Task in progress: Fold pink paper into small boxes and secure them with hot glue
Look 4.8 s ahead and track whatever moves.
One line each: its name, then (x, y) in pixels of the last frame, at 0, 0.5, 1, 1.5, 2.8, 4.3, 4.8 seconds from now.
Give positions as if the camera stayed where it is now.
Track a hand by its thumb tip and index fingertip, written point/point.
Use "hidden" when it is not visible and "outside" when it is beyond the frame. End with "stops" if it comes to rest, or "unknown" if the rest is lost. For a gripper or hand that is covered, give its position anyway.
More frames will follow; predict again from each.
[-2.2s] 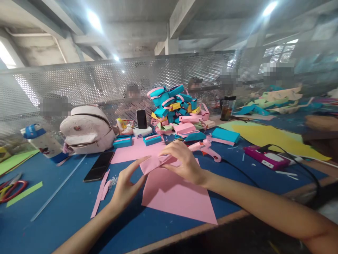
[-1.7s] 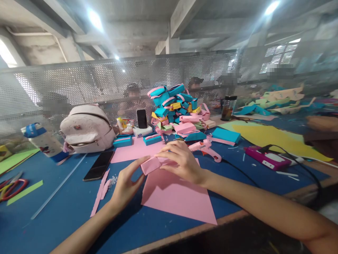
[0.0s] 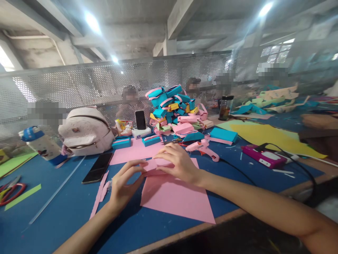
left hand: (143, 172)/(148, 171) (143, 171)/(147, 172) (144, 172)/(145, 162) (145, 172)/(146, 162) (144, 173)/(147, 166) (147, 174)/(146, 174) (145, 172)/(145, 173)
right hand: (156, 168)/(154, 159) (156, 168)/(153, 159) (157, 164)/(155, 157) (157, 164)/(155, 157) (156, 168)/(154, 158) (156, 166)/(156, 168) (158, 161)/(158, 164)

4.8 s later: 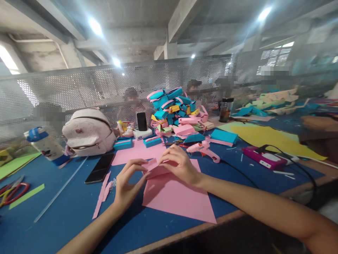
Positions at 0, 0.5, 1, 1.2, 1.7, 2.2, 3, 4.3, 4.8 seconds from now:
left hand: (147, 172)/(147, 172) (147, 173)/(147, 173) (147, 174)/(149, 174) (146, 174)/(149, 173) (146, 173)/(149, 173) (146, 173)/(149, 172) (146, 172)/(149, 173) (134, 165)/(136, 167) (138, 162)/(140, 167)
right hand: (160, 162)/(160, 164) (159, 170)/(156, 171) (157, 169)/(156, 169) (158, 169)/(157, 170) (157, 170)/(157, 170) (157, 170)/(157, 171) (157, 169)/(157, 170) (159, 164)/(160, 166) (159, 164)/(160, 166)

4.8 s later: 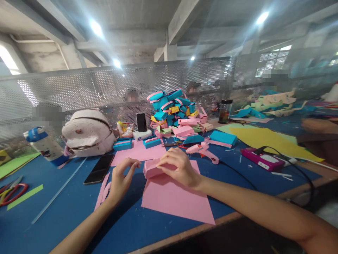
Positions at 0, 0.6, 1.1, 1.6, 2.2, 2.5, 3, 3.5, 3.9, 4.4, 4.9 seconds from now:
left hand: (137, 163)/(139, 168) (136, 162)/(135, 163) (132, 163)/(126, 172) (121, 153)/(121, 158) (120, 171)/(115, 174) (115, 164)/(118, 168) (115, 163)/(110, 167) (112, 166)/(114, 169) (119, 162)/(104, 165) (118, 156)/(113, 169) (119, 164)/(123, 160)

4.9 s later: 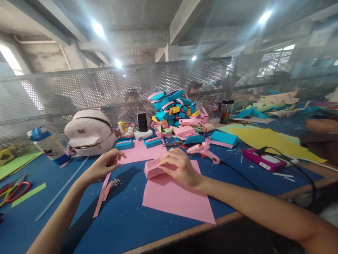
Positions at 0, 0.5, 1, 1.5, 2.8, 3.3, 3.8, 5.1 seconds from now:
left hand: (121, 164)/(124, 159) (116, 163)/(116, 160) (120, 162)/(113, 162) (119, 157)/(111, 158) (149, 173)/(153, 172) (146, 171)/(149, 172) (144, 168)/(148, 169) (144, 168)/(147, 169)

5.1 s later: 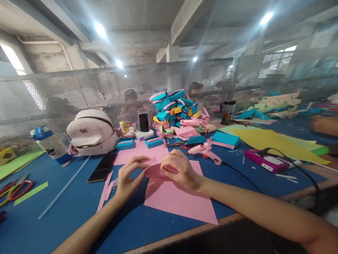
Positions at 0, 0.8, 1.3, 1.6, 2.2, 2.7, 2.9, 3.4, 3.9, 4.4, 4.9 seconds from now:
small folded pink paper box: (158, 168) (158, 168) (157, 168) (157, 168) (157, 168) (157, 168) (157, 168) (157, 168) (157, 167) (141, 145) (126, 139)
left hand: (146, 168)/(149, 169) (146, 168)/(149, 169) (147, 168)/(149, 169) (146, 168)/(149, 169) (146, 168)/(149, 169) (146, 168)/(149, 169) (146, 167)/(149, 168) (146, 167)/(149, 168) (146, 166)/(148, 159) (127, 152)/(125, 149) (123, 153)/(121, 148)
right hand: (162, 167)/(164, 170) (161, 169)/(162, 170) (162, 166)/(159, 169) (161, 168)/(160, 170) (160, 170)/(161, 171) (161, 169)/(160, 171) (160, 170)/(161, 171) (160, 170)/(161, 171) (162, 168)/(160, 171) (158, 174)/(153, 180) (127, 168)/(133, 173)

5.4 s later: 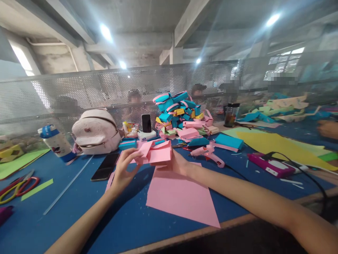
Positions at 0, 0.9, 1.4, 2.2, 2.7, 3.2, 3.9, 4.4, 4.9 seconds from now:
small folded pink paper box: (156, 152) (154, 163) (165, 176) (158, 176) (157, 178) (163, 179) (164, 177) stops
left hand: (141, 163)/(143, 153) (138, 166)/(147, 162) (159, 192)/(162, 189) (155, 204)/(163, 194) (154, 203)/(159, 199) (155, 190)/(158, 190) (162, 192)/(169, 186) stops
right hand: (166, 144)/(154, 151) (161, 155)/(159, 160) (170, 175)/(164, 175) (163, 185)/(158, 184) (167, 189)/(166, 189) (175, 175)/(171, 181) (179, 177)/(175, 176) (175, 177)/(169, 177) (177, 174)/(163, 177)

